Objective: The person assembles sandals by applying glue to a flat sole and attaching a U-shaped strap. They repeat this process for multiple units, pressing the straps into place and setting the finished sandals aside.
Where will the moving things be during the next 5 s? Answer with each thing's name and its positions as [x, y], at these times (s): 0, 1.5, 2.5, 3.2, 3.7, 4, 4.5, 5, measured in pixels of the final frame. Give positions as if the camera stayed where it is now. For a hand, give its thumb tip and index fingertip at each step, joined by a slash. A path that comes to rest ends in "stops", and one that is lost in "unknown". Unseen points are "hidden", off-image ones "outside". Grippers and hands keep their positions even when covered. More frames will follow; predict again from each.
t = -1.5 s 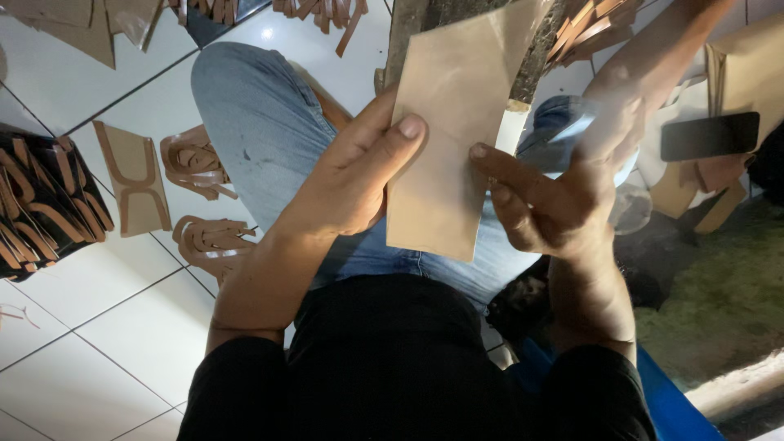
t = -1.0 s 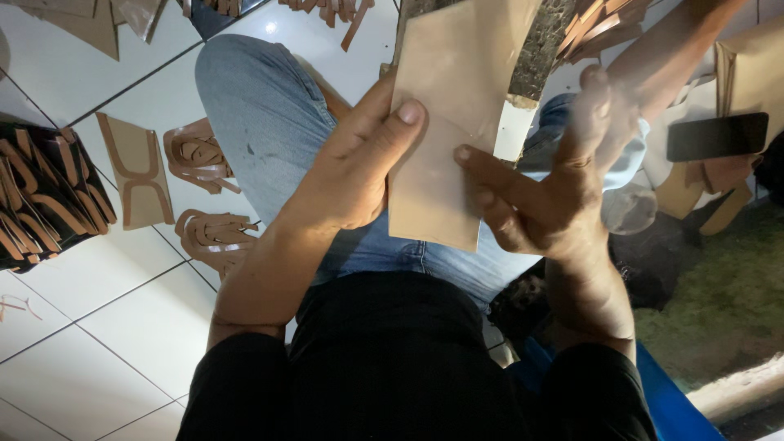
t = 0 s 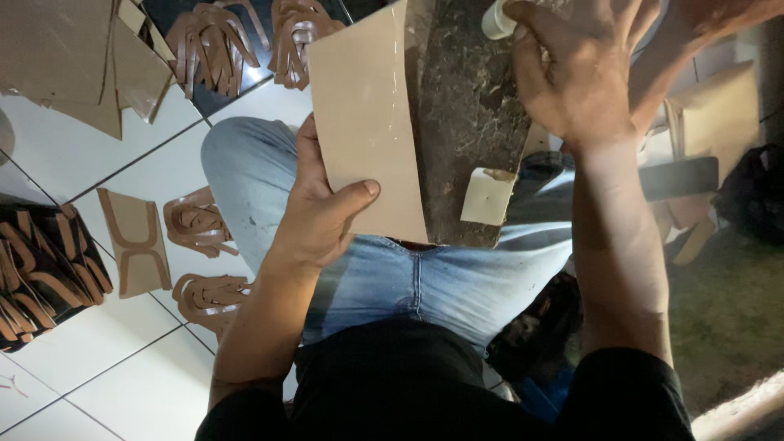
flat tan sandal panel: [371, 129] [427, 116] [433, 146] [418, 174] [416, 153] [417, 146] [424, 147] [434, 136]
left hand: [375, 186]/[337, 101] [409, 177]/[394, 91] [229, 183]/[335, 137] [409, 226]/[408, 163] [407, 213]/[411, 153] [405, 214]/[406, 148] [412, 221]/[415, 147] [419, 216]/[421, 140]
right hand: [541, 46]/[516, 19] [494, 196]/[463, 175] [519, 151]/[584, 62] [547, 58]/[523, 31] [572, 57]/[541, 40] [581, 67]/[548, 64] [535, 139]/[496, 112] [519, 185]/[485, 158]

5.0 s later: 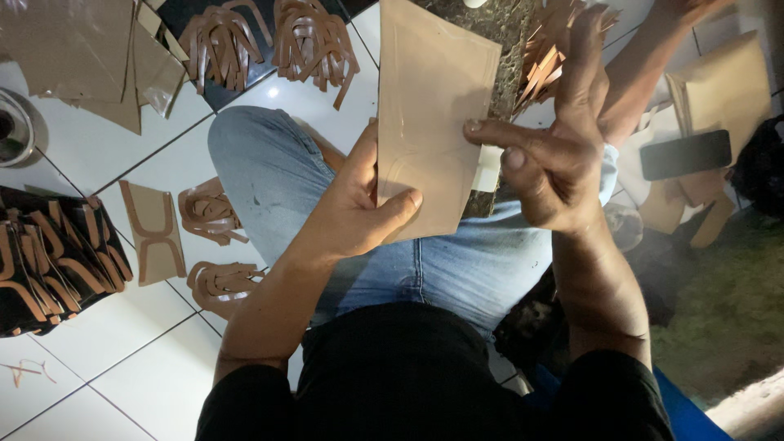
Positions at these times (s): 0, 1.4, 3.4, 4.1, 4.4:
flat tan sandal panel: [431, 123] [425, 130] [463, 96] stops
left hand: [416, 195]/[416, 118] [415, 172]/[409, 97] unknown
right hand: [515, 158]/[480, 135] [498, 217]/[478, 194] [587, 186]/[639, 168] [597, 178]/[638, 161] [618, 189]/[662, 172]

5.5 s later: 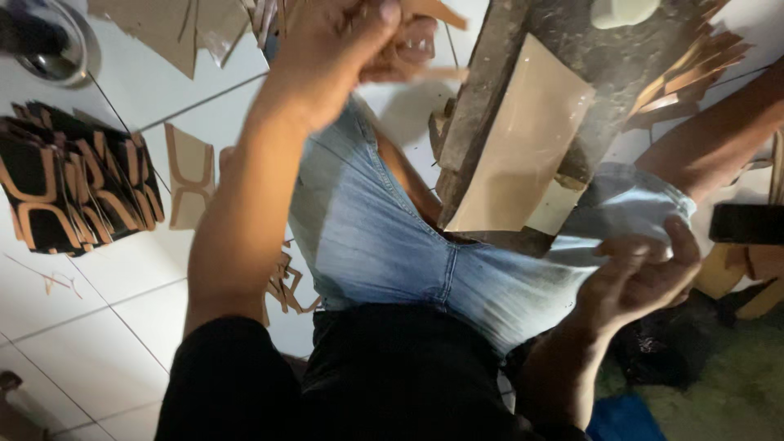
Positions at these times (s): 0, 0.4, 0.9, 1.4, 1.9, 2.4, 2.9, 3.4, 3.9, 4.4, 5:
brown U-shaped strap: [410, 55] [507, 178] [507, 206] [516, 197] [534, 199] [595, 210] [604, 220] [622, 213] [534, 149] [521, 140] [524, 135]
left hand: [387, 17]/[404, 14] [483, 185]/[491, 167] [474, 187]/[487, 165] [486, 190]/[505, 149] [506, 198]/[526, 139] [557, 200]/[588, 134] [561, 198]/[595, 120] [585, 194]/[621, 114] [503, 122]/[510, 95] [499, 113]/[496, 99] [506, 109]/[500, 91]
right hand: [642, 235]/[666, 218] [524, 214]/[645, 191] [535, 203]/[660, 152] [545, 196]/[555, 179] [566, 191]/[594, 166] [649, 201]/outside [677, 210]/outside [687, 198]/outside [580, 135]/[699, 67] [556, 135]/[637, 86] [561, 127]/[653, 83]

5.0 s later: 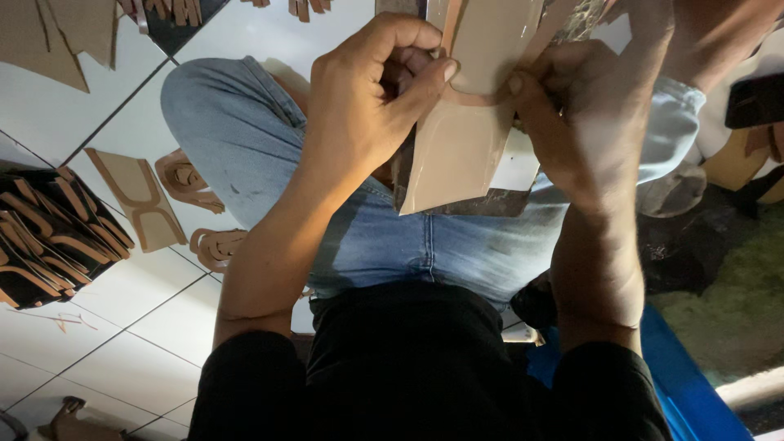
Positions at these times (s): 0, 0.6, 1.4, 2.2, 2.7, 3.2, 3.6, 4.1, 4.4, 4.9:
brown U-shaped strap: [475, 98] [474, 99] [474, 106] [474, 111] [468, 94] [468, 94] [468, 94] [468, 94] [468, 87] [490, 87]
left hand: [448, 65]/[435, 43] [446, 71]/[425, 49] [442, 97]/[424, 57] [444, 86]/[421, 45] [450, 108]/[432, 67] [462, 154]/[442, 98] [458, 148]/[440, 94] [490, 165]/[478, 111] [500, 167]/[483, 102] [511, 176]/[494, 108]
right hand: [526, 72]/outside [531, 85]/[610, 12] [521, 93]/[618, 23] [511, 102]/[543, 68] [551, 88]/[634, 33] [502, 62]/outside [522, 51]/outside [581, 51]/outside [552, 20]/outside outside

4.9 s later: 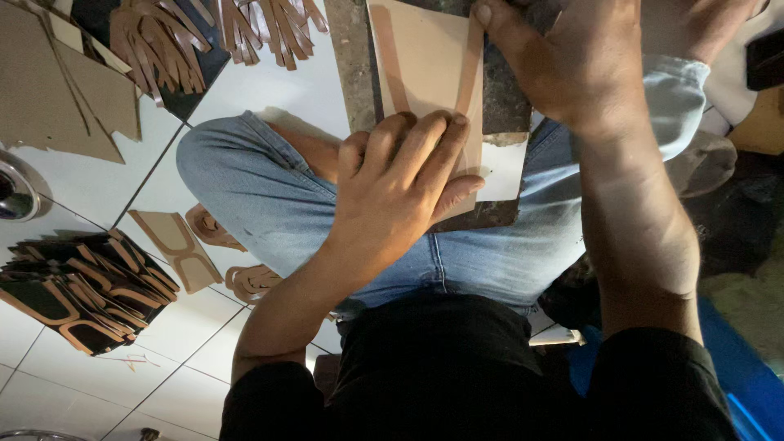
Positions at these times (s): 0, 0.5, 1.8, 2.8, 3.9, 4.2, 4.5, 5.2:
left hand: [487, 186]/[457, 125] [458, 165]/[460, 127] [389, 158]/[390, 138] [400, 166]/[404, 144] [439, 163]/[445, 145] [447, 164]/[447, 138] [469, 275]/[474, 228] [541, 330]/[590, 277]
right hand: [501, 7]/outside [511, 28]/[515, 10] [478, 143]/[484, 92] [484, 132]/[502, 81] [507, 86]/[522, 23] [525, 79]/[551, 25] [536, 162]/[598, 117] [575, 185]/[639, 155]

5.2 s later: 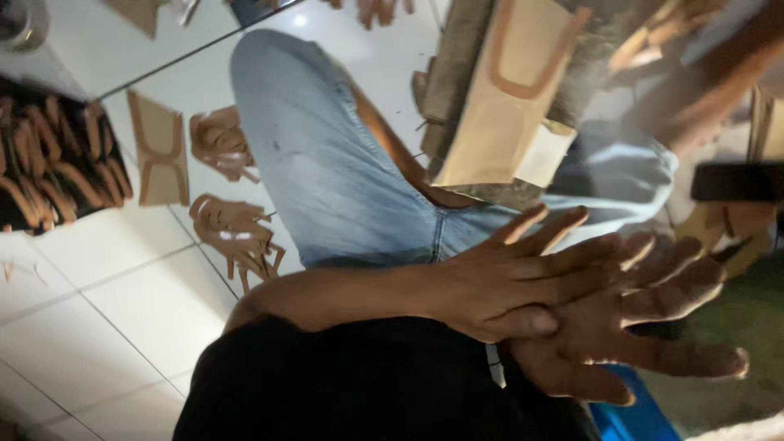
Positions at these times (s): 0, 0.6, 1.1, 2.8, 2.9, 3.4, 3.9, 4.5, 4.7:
brown U-shaped strap: hidden hidden hidden hidden hidden hidden [213, 200] [372, 190] [483, 190]
left hand: [545, 325]/[594, 284] [499, 331]/[524, 318] [137, 151]/[132, 156] [174, 167]/[170, 161] [183, 171]/[177, 166] [209, 202]/[196, 198] [207, 198]/[200, 195] [368, 209]/[377, 192] [472, 190]/[488, 166]
right hand: [590, 207]/[651, 191] [610, 205]/[666, 193] [601, 189]/[644, 174] [683, 158]/[692, 140] [677, 154]/[689, 133] [684, 148]/[705, 122] [693, 144]/[721, 116] [502, 215]/[578, 164] [494, 200]/[574, 147]

